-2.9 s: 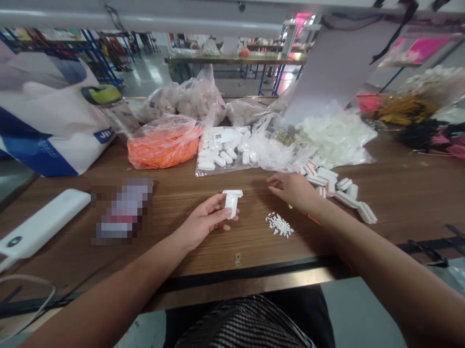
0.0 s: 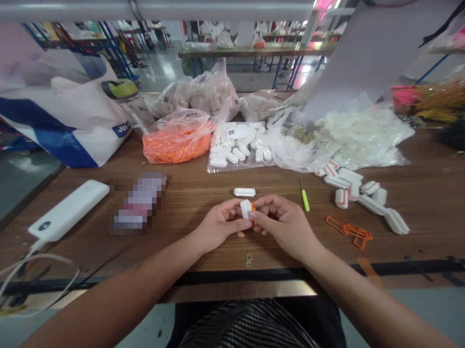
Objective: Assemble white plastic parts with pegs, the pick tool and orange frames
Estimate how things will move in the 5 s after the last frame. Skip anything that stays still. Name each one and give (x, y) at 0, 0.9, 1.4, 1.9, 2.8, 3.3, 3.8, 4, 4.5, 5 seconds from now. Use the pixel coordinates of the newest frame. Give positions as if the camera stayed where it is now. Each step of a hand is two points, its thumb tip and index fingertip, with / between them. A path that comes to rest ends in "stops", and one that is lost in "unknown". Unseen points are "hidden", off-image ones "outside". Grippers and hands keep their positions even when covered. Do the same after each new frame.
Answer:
left hand: (255, 223)/(255, 206) (256, 226)/(256, 213) (258, 226)/(260, 213) (255, 226)/(257, 208) (249, 208)/(250, 201) (250, 209)/(250, 200) (252, 211)/(252, 202) (252, 213)/(253, 203) (253, 217)/(255, 199) (251, 209)/(253, 196)
right hand: (251, 214)/(254, 211) (253, 215)/(256, 213) (251, 216)/(257, 214) (252, 211)/(256, 213) (254, 218)/(242, 205) (255, 211)/(244, 208) (253, 212)/(247, 208) (253, 211)/(248, 209) (254, 213)/(252, 212) (253, 213)/(244, 204)

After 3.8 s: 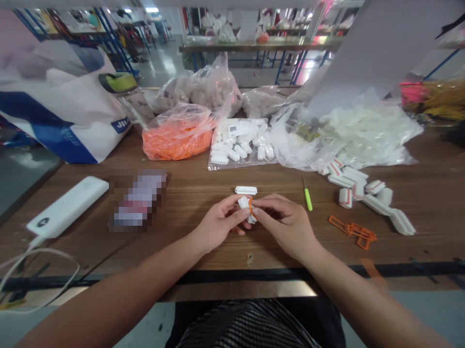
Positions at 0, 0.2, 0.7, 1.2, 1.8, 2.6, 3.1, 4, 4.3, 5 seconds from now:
white plastic connector housing: (246, 208) (247, 209) (249, 212) (248, 208) (243, 204) (243, 203) (243, 207) (251, 225) (248, 217) (243, 209)
orange rectangular frame: (251, 206) (251, 207) (254, 212) (250, 205) (245, 205) (243, 203) (245, 206) (248, 225) (248, 217) (242, 209)
left hand: (253, 210)/(253, 200) (254, 212)/(255, 201) (254, 216)/(256, 198) (252, 208)/(255, 194) (242, 197)/(248, 194) (245, 205)/(251, 193) (249, 214)/(253, 193) (249, 226)/(262, 202) (251, 216)/(259, 199) (245, 207)/(252, 195)
right hand: (254, 210)/(249, 207) (255, 210)/(250, 208) (256, 211)/(253, 210) (255, 212)/(246, 202) (249, 217)/(245, 211) (255, 219)/(250, 220) (256, 216)/(249, 215) (254, 213)/(254, 221) (260, 209)/(255, 208) (261, 221)/(249, 221)

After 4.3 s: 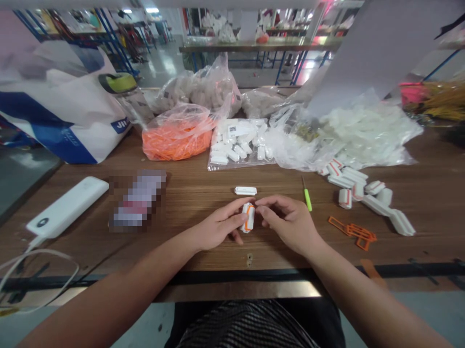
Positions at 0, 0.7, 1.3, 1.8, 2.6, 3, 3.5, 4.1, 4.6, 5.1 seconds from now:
white plastic connector housing: (248, 217) (243, 209) (244, 207) (245, 208) (246, 210) (246, 211) (246, 211) (246, 210) stops
orange rectangular frame: (248, 217) (242, 209) (244, 206) (243, 208) (247, 210) (247, 211) (248, 211) (248, 210) (245, 206) (243, 207)
green-handled pick tool: (307, 197) (307, 197) (307, 197) (303, 202) (297, 212) (299, 217) (297, 217) (297, 222) (305, 228) (291, 238)
left hand: (250, 217)/(259, 199) (245, 207)/(252, 195) (247, 210)/(250, 194) (245, 206)/(252, 192) (247, 210)/(253, 194) (248, 211)/(253, 194) (248, 211)/(253, 194) (247, 207)/(252, 194) (244, 202)/(248, 193) (244, 204)/(249, 194)
right hand: (259, 210)/(254, 209) (261, 222)/(249, 222) (256, 231)/(244, 230) unknown

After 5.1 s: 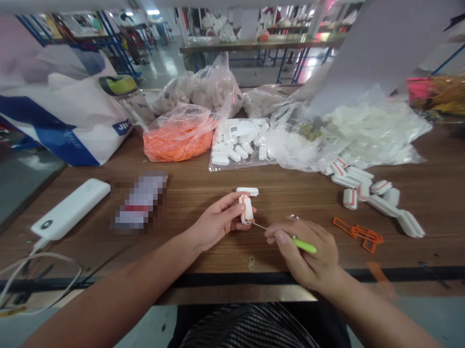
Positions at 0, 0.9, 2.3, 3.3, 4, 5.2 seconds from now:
white plastic connector housing: (246, 209) (248, 216) (252, 221) (248, 217) (246, 214) (260, 223)
orange rectangular frame: (245, 209) (248, 216) (253, 218) (248, 217) (246, 214) (259, 226)
green-handled pick tool: (294, 242) (292, 217) (307, 214) (304, 236) (297, 243) (333, 193)
left hand: (246, 206)/(251, 195) (247, 211)/(259, 200) (251, 217)/(262, 204) (247, 212)/(260, 202) (247, 209)/(256, 200) (258, 228)/(250, 217)
right hand: (280, 230)/(270, 237) (286, 208)/(280, 218) (300, 204)/(289, 213) (290, 225)/(278, 228) (283, 229)/(274, 231) (258, 233)/(253, 215)

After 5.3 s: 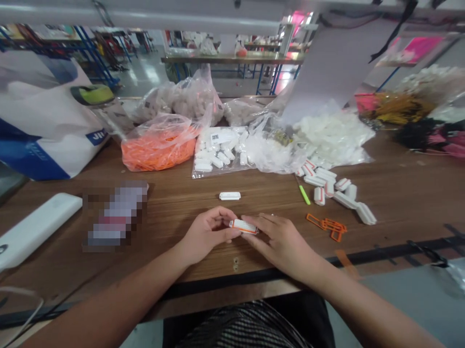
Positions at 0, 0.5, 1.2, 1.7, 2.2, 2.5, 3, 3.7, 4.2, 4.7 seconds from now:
white plastic connector housing: (243, 226) (341, 201) (344, 207) stops
orange rectangular frame: (243, 229) (289, 220) (342, 209) stops
white plastic connector housing: hidden hidden hidden hidden hidden (226, 159) (243, 204) (238, 232) (240, 229) (242, 220)
left hand: (241, 233)/(235, 221) (236, 221)/(236, 218) (239, 232)/(239, 231) (239, 230)/(239, 230) (239, 228)/(239, 230) (238, 228)/(239, 230) (216, 202)/(219, 202) (238, 239)/(242, 229) (236, 235)/(244, 226) (239, 226)/(239, 214)
right hand: (248, 231)/(243, 220) (333, 205)/(343, 214) (256, 173)/(248, 172) (232, 155)/(232, 154) (219, 164)/(221, 155) (227, 164)/(223, 156) (239, 206)/(231, 196) (257, 222)/(247, 214) (249, 231)/(242, 223) (250, 227)/(246, 224)

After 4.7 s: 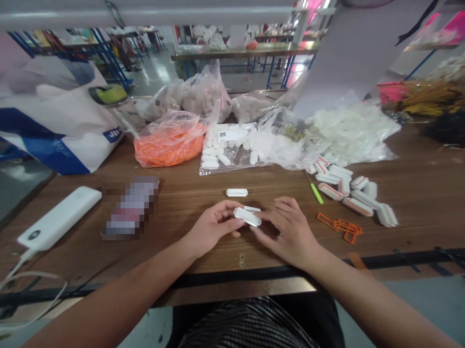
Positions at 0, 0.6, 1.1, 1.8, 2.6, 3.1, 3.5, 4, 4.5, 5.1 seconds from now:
white plastic connector housing: (248, 217) (234, 211) (242, 222) (242, 217) (244, 220) (246, 222) (246, 221) (245, 221) (248, 223) (244, 225)
white plastic connector housing: (252, 209) (251, 211) (263, 191) stops
left hand: (245, 222)/(246, 210) (240, 218)/(243, 208) (240, 224)/(246, 215) (239, 225)/(245, 213) (241, 229)/(245, 216) (239, 226)/(245, 217) (240, 226)/(245, 218) (233, 221)/(244, 217) (241, 225)/(247, 221) (246, 227)/(246, 225)
right hand: (255, 224)/(251, 221) (253, 220)/(251, 216) (269, 195)/(267, 189) (287, 214)/(285, 219) (300, 204)/(296, 211) (297, 207)/(291, 210) (293, 205)/(294, 212) (294, 206)/(294, 213) (295, 208)/(298, 217) (247, 220)/(248, 226)

